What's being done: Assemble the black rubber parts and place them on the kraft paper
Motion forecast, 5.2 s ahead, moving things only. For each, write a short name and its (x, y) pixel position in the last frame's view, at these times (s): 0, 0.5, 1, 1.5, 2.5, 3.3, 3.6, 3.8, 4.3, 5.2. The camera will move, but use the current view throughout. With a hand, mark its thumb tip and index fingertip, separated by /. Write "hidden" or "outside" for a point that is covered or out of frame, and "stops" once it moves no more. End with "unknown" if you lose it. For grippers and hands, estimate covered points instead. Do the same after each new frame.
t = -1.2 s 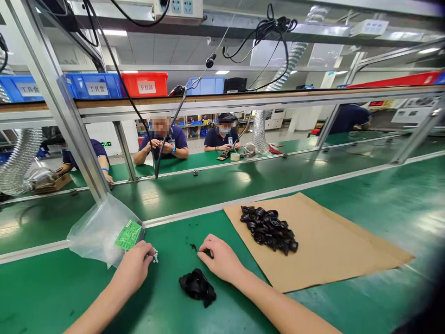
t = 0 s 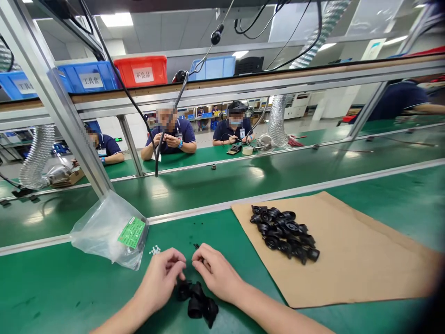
black rubber part: (184, 290) (184, 290) (184, 290) (184, 290) (184, 290) (184, 290) (176, 279) (173, 243) (177, 250) (173, 257)
left hand: (182, 259)/(183, 264) (192, 260)/(191, 250) (191, 259)/(187, 249) (189, 257)/(185, 249) (191, 259)/(185, 247) (182, 275)/(188, 269) (176, 283)/(180, 283) (179, 245)/(180, 247) (182, 249)/(184, 244) (187, 253)/(187, 263)
right hand: (196, 261)/(196, 266) (194, 258)/(195, 264) (192, 259)/(191, 265) (191, 267)/(182, 265) (192, 265)/(185, 267) (200, 257)/(192, 254) (191, 263)/(183, 255) (188, 264)/(183, 260) (194, 259)/(194, 262) (191, 259)/(187, 263)

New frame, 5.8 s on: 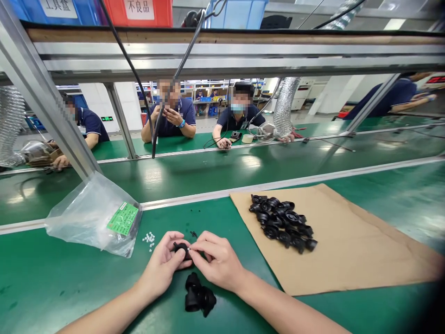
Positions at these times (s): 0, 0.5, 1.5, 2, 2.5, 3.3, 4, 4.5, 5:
black rubber part: (182, 250) (186, 250) (190, 252) (190, 248) (189, 251) (190, 253) (229, 232) (253, 219) (253, 219)
left hand: (186, 250)/(184, 240) (192, 256)/(189, 241) (195, 265)/(190, 244) (191, 254)/(191, 241) (189, 258)/(188, 252) (190, 258)/(187, 255) (197, 278)/(203, 285) (162, 273)/(175, 259) (144, 257)/(152, 250)
right hand: (193, 251)/(189, 255) (195, 251)/(190, 254) (197, 257)/(198, 266) (196, 252)/(193, 251) (195, 256)/(195, 261) (196, 257)/(197, 262) (240, 218)/(235, 215) (205, 245)/(196, 240) (209, 249)/(208, 253)

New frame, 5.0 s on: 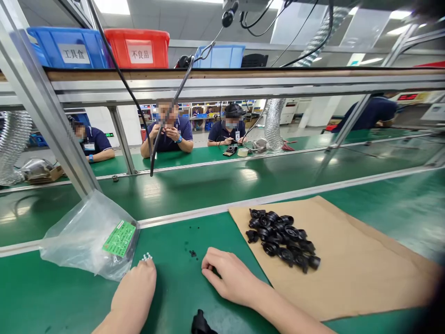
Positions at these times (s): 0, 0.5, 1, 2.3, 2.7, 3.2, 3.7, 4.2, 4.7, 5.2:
black rubber part: (200, 321) (200, 321) (200, 321) (200, 321) (196, 318) (183, 276) (188, 278) (190, 278) (191, 273) (190, 273)
tiny white plastic plug: hidden hidden (190, 284) (190, 286) (200, 265) (195, 276) (191, 278) hidden hidden hidden
left hand: (139, 281)/(148, 273) (171, 282)/(178, 293) (193, 279)/(188, 293) (193, 281)/(188, 297) (202, 326)/(212, 311) (183, 267)/(189, 269) (190, 280)/(194, 264) (190, 278)/(194, 265) (191, 284)/(194, 263) (190, 280)/(190, 263)
right hand: (208, 270)/(207, 275) (208, 269)/(207, 274) (197, 276)/(198, 283) (195, 290)/(191, 291) (202, 266)/(203, 274) (199, 277)/(195, 282) (196, 278)/(193, 287) (195, 278)/(194, 290) (196, 278)/(191, 272) (196, 275)/(196, 279)

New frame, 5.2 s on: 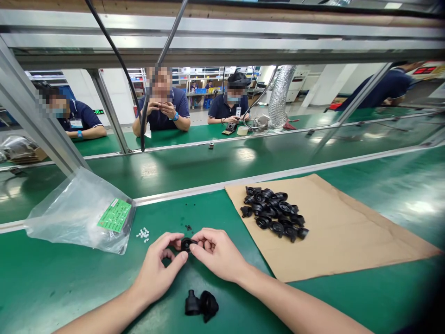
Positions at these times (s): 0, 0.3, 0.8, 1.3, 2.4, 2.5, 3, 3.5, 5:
black rubber part: (186, 245) (186, 246) (185, 250) (187, 250) (241, 199) stops
left hand: (187, 251)/(187, 236) (184, 251)/(186, 246) (183, 253)/(186, 253) (184, 253)/(187, 252) (177, 265)/(182, 270) (166, 264)/(173, 268) (139, 240)/(143, 244) (142, 239)/(143, 246) (188, 248)/(187, 257)
right hand: (192, 246)/(192, 250) (192, 250)/(192, 252) (191, 253)/(195, 258) (193, 253)/(198, 259) (198, 238)/(191, 234) (197, 239)/(190, 236) (200, 238)/(199, 244) (201, 240)/(199, 244) (190, 249)/(189, 253)

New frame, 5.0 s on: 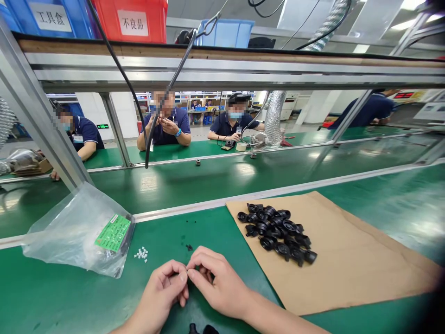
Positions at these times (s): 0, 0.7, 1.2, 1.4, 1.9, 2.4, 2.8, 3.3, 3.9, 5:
black rubber part: (193, 329) (193, 329) (193, 329) (193, 329) (195, 322) (186, 271) (187, 273) (187, 272) (188, 270) (227, 229)
tiny white plastic plug: (186, 271) (184, 275) (190, 276) (199, 253) (198, 260) (189, 271) hidden hidden hidden hidden
left hand: (189, 272)/(187, 282) (187, 273)/(185, 284) (195, 286)/(192, 300) outside/(210, 329) (201, 323)/(205, 311) (188, 282)/(192, 258) (190, 284)/(192, 262) (191, 284)/(192, 263) (187, 277)/(185, 271) (189, 286)/(187, 280)
right hand: (191, 272)/(189, 277) (191, 282)/(181, 285) (196, 275)/(191, 282) (202, 255)/(199, 260) (203, 263)/(199, 267) (195, 270)/(192, 281) (195, 273)/(197, 289) (194, 273)/(196, 290) (193, 272)/(190, 275) (228, 234)/(230, 237)

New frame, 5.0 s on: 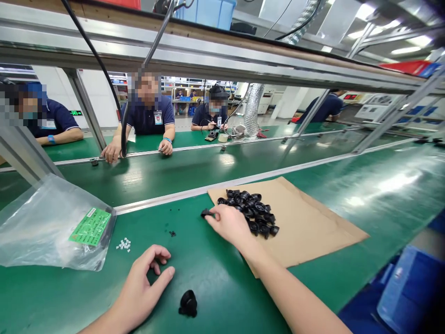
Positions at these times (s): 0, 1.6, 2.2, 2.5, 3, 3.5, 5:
tiny white plastic plug: hidden hidden hidden hidden (164, 253) (171, 257) (177, 242)

